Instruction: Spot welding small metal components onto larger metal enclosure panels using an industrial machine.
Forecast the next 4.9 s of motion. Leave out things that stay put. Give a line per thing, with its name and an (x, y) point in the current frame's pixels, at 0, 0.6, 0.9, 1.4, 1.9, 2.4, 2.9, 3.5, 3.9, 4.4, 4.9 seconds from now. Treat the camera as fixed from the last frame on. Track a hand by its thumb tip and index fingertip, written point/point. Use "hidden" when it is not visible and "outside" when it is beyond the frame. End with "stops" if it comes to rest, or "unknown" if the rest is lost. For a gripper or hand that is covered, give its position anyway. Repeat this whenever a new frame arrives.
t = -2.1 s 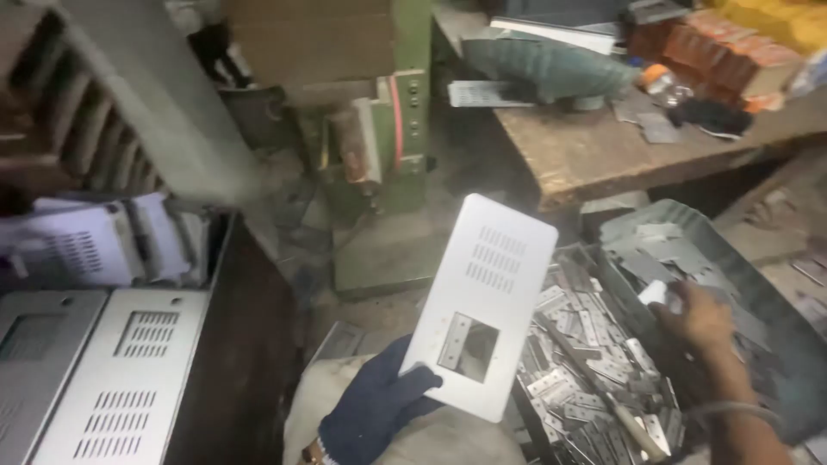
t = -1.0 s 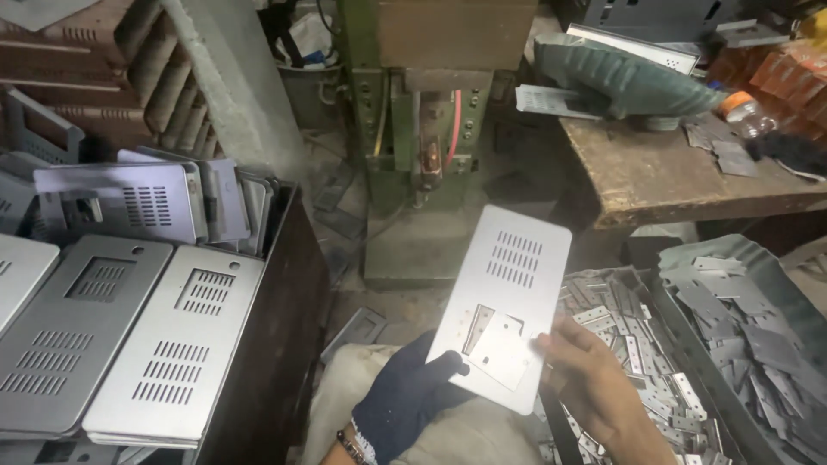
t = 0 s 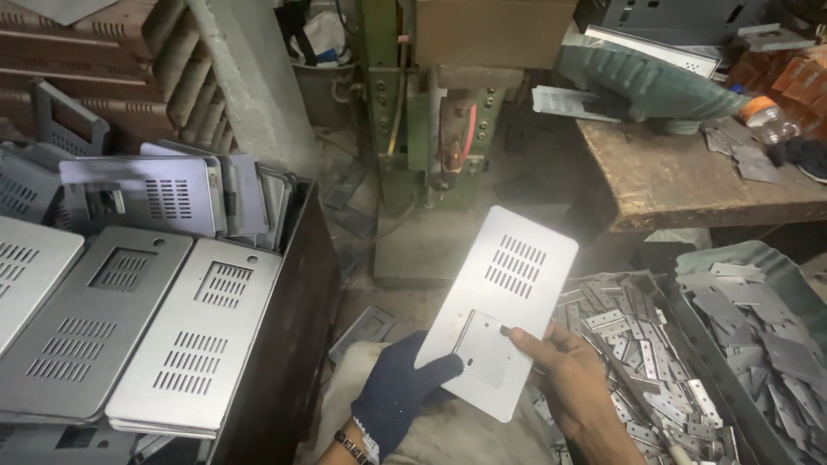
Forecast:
vented metal panel with square cutout: (499, 311) (498, 308) (500, 307) (498, 303) (496, 297) (497, 299) (499, 293) (516, 180) (470, 138) (472, 148) (470, 131)
small flat metal plate: (486, 349) (487, 344) (488, 345) (487, 339) (483, 333) (483, 333) (485, 328) (511, 211) (473, 156) (476, 155) (473, 144)
left hand: (455, 359)/(456, 348) (455, 357)/(455, 342) (456, 353)/(458, 343) (456, 351)/(459, 339) (451, 343)/(454, 335) (450, 343)/(453, 336) (450, 336)/(456, 325) (474, 219)/(471, 216) (444, 167)/(445, 164) (445, 169)/(450, 166) (442, 160)/(445, 160)
right hand: (519, 335)/(516, 327) (520, 332)/(517, 327) (523, 332)/(519, 328) (521, 327)/(516, 320) (518, 325)/(516, 314) (515, 326)/(514, 313) (518, 321)/(518, 310) (543, 189)/(535, 180) (501, 135)/(493, 135) (501, 133)/(491, 133) (503, 126)/(499, 132)

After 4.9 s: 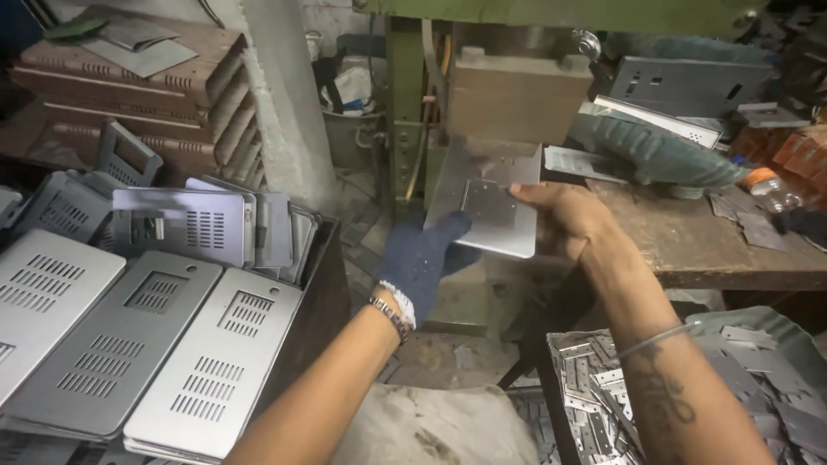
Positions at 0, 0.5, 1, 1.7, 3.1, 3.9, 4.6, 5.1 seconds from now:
small flat metal plate: (491, 203) (494, 208) (498, 188) (498, 185) (494, 214) (493, 192) (495, 194) (494, 199)
left hand: (463, 217)/(465, 216) (465, 215)/(466, 215) (462, 200)/(456, 184) (456, 204)/(463, 208) (457, 236)/(463, 232) (459, 207)/(458, 198) stops
right hand: (519, 187)/(515, 192) (519, 189)/(521, 193) (525, 164)/(513, 162) (529, 166)/(519, 164) (521, 192)/(513, 190) (518, 173)/(508, 173) (524, 175)/(513, 174) (523, 175)/(514, 169)

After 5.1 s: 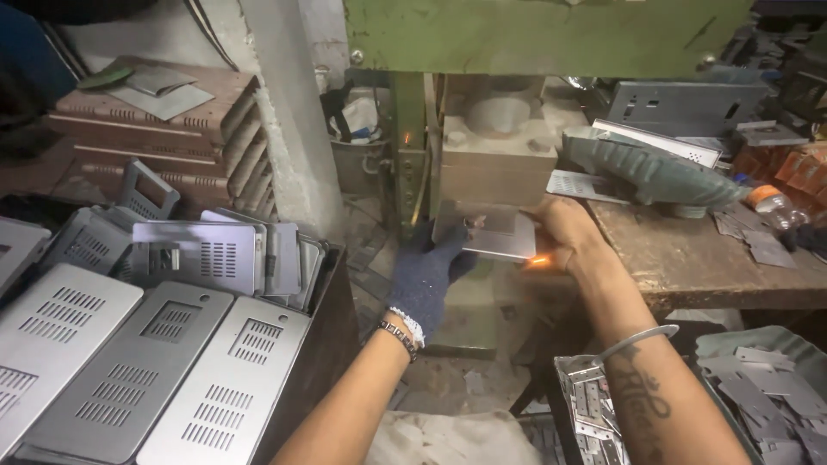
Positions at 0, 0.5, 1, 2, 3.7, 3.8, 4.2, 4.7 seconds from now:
vented metal panel with square cutout: (488, 226) (521, 254) (536, 291) (526, 316) hidden hidden hidden hidden
small flat metal plate: (492, 222) (511, 283) (517, 337) (449, 318) hidden hidden hidden hidden
long flat metal file: hidden hidden hidden hidden outside (643, 450) (514, 252) (505, 259)
left hand: (462, 233)/(460, 220) (466, 300)/(467, 271) (466, 356)/(470, 315) (435, 342)/(448, 332) (423, 439)/(415, 394) (417, 423)/(409, 381) (416, 224)/(439, 220) (437, 206)/(453, 198)
right hand: (520, 199)/(512, 192) (550, 268)/(542, 249) (576, 316)/(559, 291) (553, 345)/(545, 319) unknown

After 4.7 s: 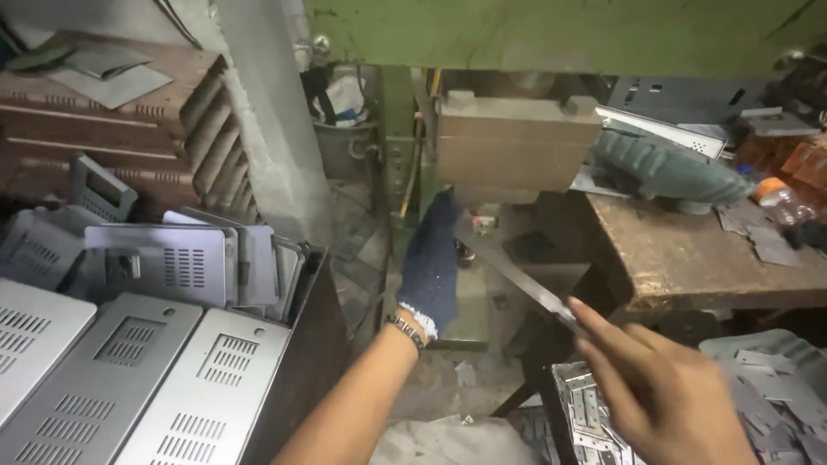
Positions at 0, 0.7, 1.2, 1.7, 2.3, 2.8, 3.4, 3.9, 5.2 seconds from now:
long flat metal file: (527, 284) (508, 305) (518, 285) (529, 300) (480, 234) (475, 243) (474, 219) (490, 281) (477, 254)
left hand: (440, 207)/(456, 197) (444, 220)/(440, 197) (456, 221)/(448, 195) (447, 227)/(446, 207) (439, 180)/(446, 185) (442, 194)/(438, 190) (452, 179)/(442, 172) (445, 220)/(444, 200) (438, 197)/(439, 196)
right hand: (584, 355)/(577, 306) (539, 345)/(537, 298) (562, 354)/(562, 296) (590, 368)/(589, 324) (515, 297)/(513, 256) (503, 287)/(499, 256) (496, 265)/(494, 231) (512, 331)/(510, 285) (502, 305)/(501, 273)

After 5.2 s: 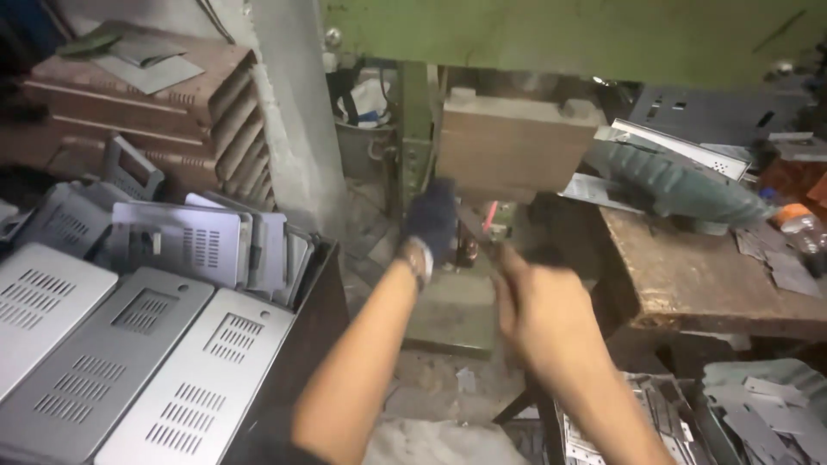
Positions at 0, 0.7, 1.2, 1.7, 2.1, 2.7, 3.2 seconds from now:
long flat metal file: (481, 236) (485, 202) (481, 219) (513, 292) (486, 205) (481, 239) (491, 236)
left hand: (451, 187)/(452, 186) (460, 156)/(468, 172) (465, 195)/(462, 176) (474, 241)/(472, 211) (459, 163)/(460, 165) (454, 201)/(454, 194) (471, 202)/(457, 184)
right hand: (502, 289)/(504, 259) (505, 252)/(507, 227) (511, 278)/(507, 237) (552, 385)/(557, 321) (499, 247)/(499, 216) (500, 288)/(494, 246) (505, 294)/(509, 249)

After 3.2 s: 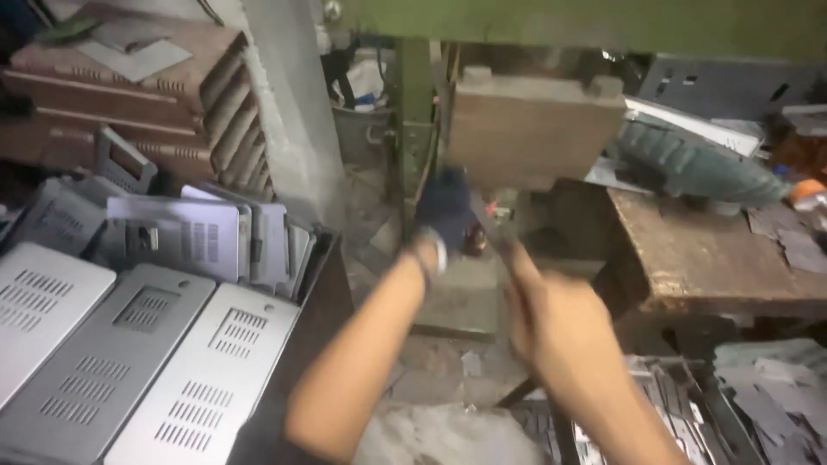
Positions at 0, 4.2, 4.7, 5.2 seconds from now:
long flat metal file: (491, 232) hidden outside outside
vented metal panel with square cutout: (26, 316) outside (449, 411) (457, 415)
left hand: (470, 197)/(454, 178) outside (438, 304)/(445, 320) (467, 309)/(467, 326)

